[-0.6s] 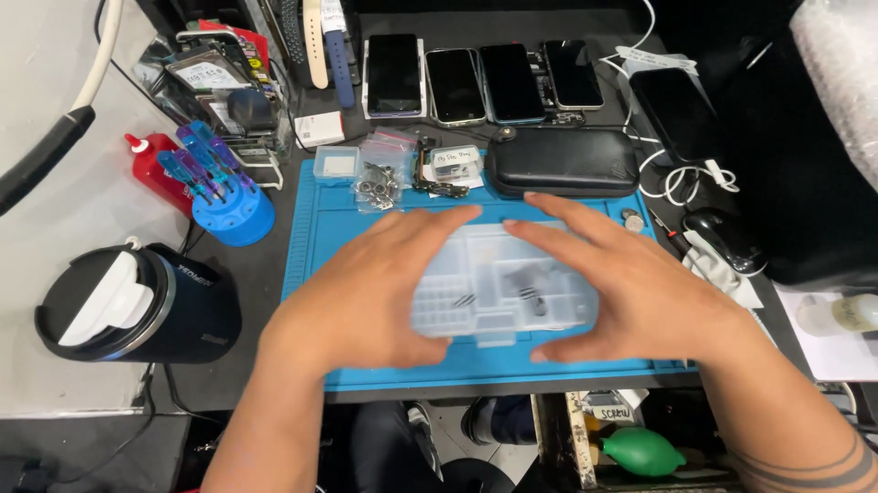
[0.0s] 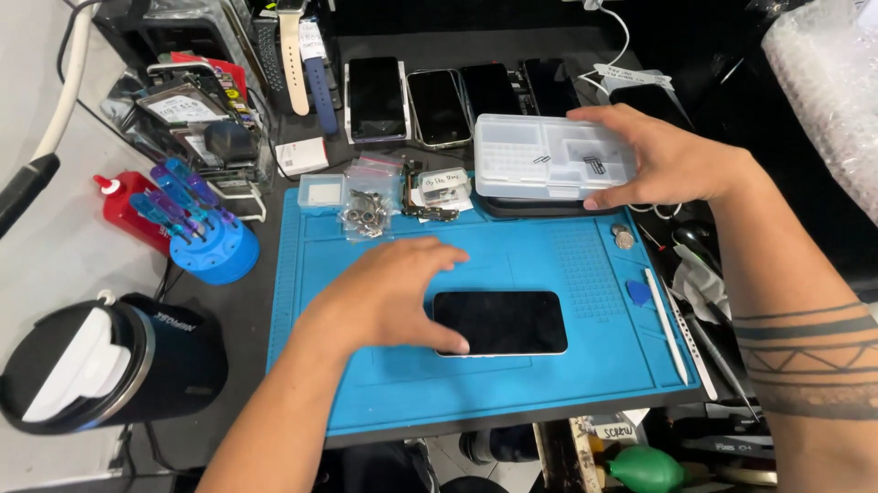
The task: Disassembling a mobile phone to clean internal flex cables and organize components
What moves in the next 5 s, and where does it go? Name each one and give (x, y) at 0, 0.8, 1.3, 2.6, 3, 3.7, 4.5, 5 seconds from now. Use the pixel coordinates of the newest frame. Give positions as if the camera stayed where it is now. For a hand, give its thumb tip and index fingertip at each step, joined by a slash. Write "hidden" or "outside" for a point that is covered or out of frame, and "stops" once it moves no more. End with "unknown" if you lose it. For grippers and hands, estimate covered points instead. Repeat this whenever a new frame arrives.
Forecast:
silver-edged phone body: (499, 325) (489, 315) (484, 315) (479, 314) (480, 317) (477, 316) (487, 310) (509, 286)
black phone screen panel: (499, 322) (488, 312) (484, 310) (480, 278) (480, 283) (473, 301) (486, 306) (508, 282)
left hand: (459, 353)/(463, 259) (439, 352)/(451, 301) (440, 356)/(451, 291) (431, 285)/(424, 312) (437, 294)/(432, 309) (433, 333)/(430, 308) (436, 350)/(446, 257) (486, 324)/(469, 237)
right hand: (595, 209)/(569, 116) (534, 357)/(512, 278) (526, 342)/(496, 280) (526, 278)/(506, 275) (528, 283)/(499, 276) (536, 305)/(503, 292) (511, 350)/(494, 273) (516, 328)/(533, 248)

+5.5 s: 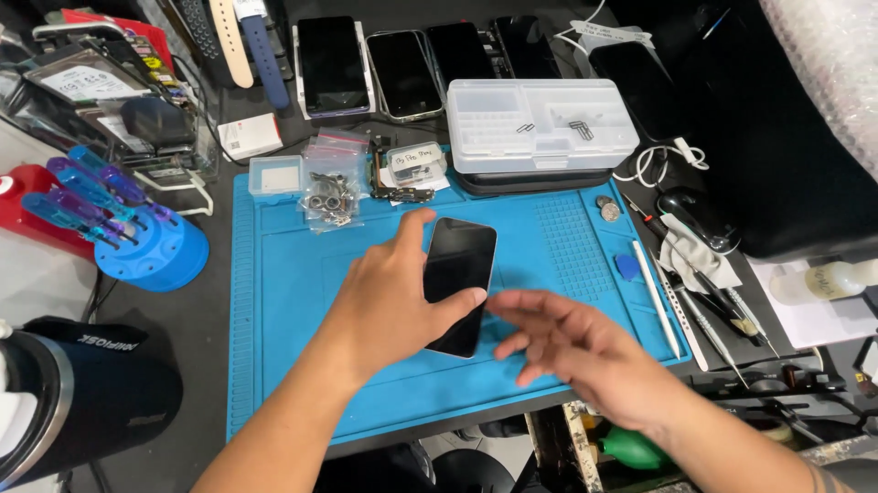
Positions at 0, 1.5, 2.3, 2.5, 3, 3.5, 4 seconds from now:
silver-edged phone body: (458, 288) (479, 315) (460, 317) (460, 317) (460, 317) (467, 311) (474, 311)
black phone screen panel: (458, 285) (483, 290) (527, 191) (564, 100) (540, 111) stops
left hand: (482, 295)/(434, 216) (468, 331)/(478, 236) (409, 193)/(452, 214) (436, 235)/(427, 204) (450, 314)/(448, 241) (420, 370)/(408, 324) (421, 362)/(426, 301)
right hand: (534, 363)/(496, 303) (511, 325)/(482, 261) (557, 238)/(546, 143) (601, 158)/(580, 71) (579, 156)/(558, 76) (578, 337)/(563, 272) (726, 326)/(728, 307)

